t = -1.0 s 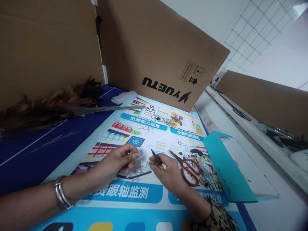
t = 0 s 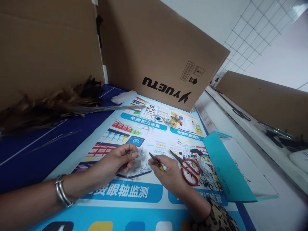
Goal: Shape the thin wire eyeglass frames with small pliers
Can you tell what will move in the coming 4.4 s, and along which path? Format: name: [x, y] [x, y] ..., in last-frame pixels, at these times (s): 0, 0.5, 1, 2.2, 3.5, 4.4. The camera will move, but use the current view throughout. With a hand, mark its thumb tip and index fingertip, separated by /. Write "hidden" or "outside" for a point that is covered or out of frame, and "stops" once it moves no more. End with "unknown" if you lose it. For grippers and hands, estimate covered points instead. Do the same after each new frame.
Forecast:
small yellow-handled pliers: [157, 162] [156, 166] [149, 174] [152, 173] stops
left hand: [139, 152]/[136, 155] [138, 152]/[135, 155] [135, 145]/[134, 148] [133, 143]/[132, 146] [133, 144]/[132, 147] [134, 145]/[133, 148]
right hand: [153, 165]/[148, 163] [154, 168]/[148, 165] [150, 171]/[146, 185] [152, 173]/[149, 184] [154, 172]/[147, 187] [153, 172]/[147, 186]

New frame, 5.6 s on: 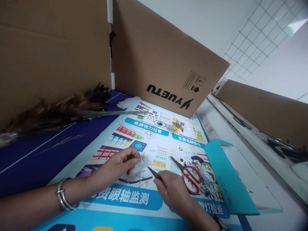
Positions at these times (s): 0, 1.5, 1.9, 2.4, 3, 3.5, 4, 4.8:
left hand: [141, 159]/[139, 160] [142, 162]/[140, 165] [143, 166]/[140, 167] [143, 165]/[140, 167] [143, 165]/[140, 167] [143, 166]/[142, 167] [144, 166]/[142, 167] [142, 167]/[140, 169]

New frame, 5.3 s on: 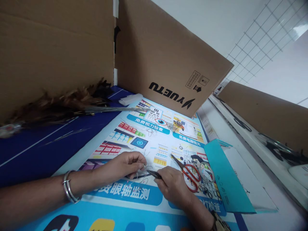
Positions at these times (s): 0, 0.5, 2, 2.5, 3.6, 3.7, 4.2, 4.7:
right hand: [156, 180]/[157, 179] [155, 181]/[158, 181] [156, 179]/[156, 177] [156, 179]/[157, 177] [157, 177]/[157, 173] stops

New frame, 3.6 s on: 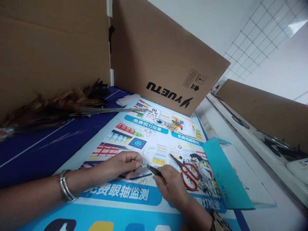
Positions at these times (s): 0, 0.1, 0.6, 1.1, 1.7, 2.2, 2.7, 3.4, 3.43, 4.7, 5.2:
right hand: [156, 177]/[156, 172] [156, 177]/[156, 173] [152, 176]/[154, 175] [154, 175]/[155, 173] [154, 175]/[155, 174] [154, 176]/[155, 175] [154, 176]/[155, 174] [153, 176]/[154, 180] [153, 176]/[154, 180] [155, 174]/[155, 175] [154, 174]/[156, 173]

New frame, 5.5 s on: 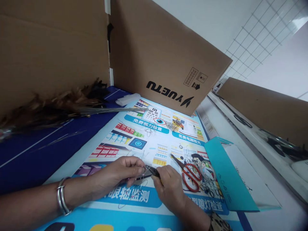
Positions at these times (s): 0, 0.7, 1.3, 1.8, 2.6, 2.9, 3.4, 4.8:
small yellow-handled pliers: [156, 173] [155, 172] [154, 172] [152, 166] [148, 147] [148, 149] [152, 150] [151, 149]
thin wire eyeglass frame: [142, 175] [141, 173] [140, 172] [139, 164] [132, 150] [132, 151] [134, 152] [141, 158]
left hand: [144, 168]/[143, 173] [145, 165]/[141, 170] [144, 164]/[141, 167] [143, 158]/[140, 159] [136, 143]/[133, 145] [136, 144]/[133, 146] [136, 143]/[133, 146] [138, 152]/[138, 156]
right hand: [154, 176]/[155, 175] [154, 175]/[156, 175] [153, 176]/[155, 175] [152, 170]/[152, 169] [146, 150]/[147, 151] [147, 153]/[149, 154] [150, 153]/[154, 158] [146, 153]/[148, 158]

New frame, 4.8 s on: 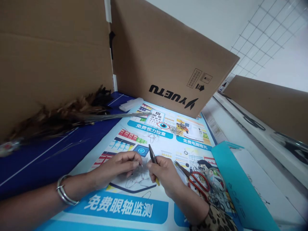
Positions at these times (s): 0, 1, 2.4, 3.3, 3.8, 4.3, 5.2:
small yellow-handled pliers: [154, 158] [153, 159] [153, 161] [151, 163] [147, 167] [154, 160] [153, 160]
thin wire eyeglass frame: [142, 169] [148, 170] [147, 169] [145, 168] [140, 168] [143, 159] [140, 159]
left hand: [140, 163]/[140, 166] [144, 174]/[148, 172] [145, 169]/[145, 175] [146, 164]/[145, 170] [142, 163]/[142, 167] [140, 152]/[140, 156] [136, 159]/[142, 162]
right hand: [148, 163]/[151, 169] [149, 163]/[149, 168] [147, 166]/[148, 166] [146, 168]/[146, 167] [143, 175]/[142, 180] [149, 166]/[145, 161] [158, 162]/[155, 155]

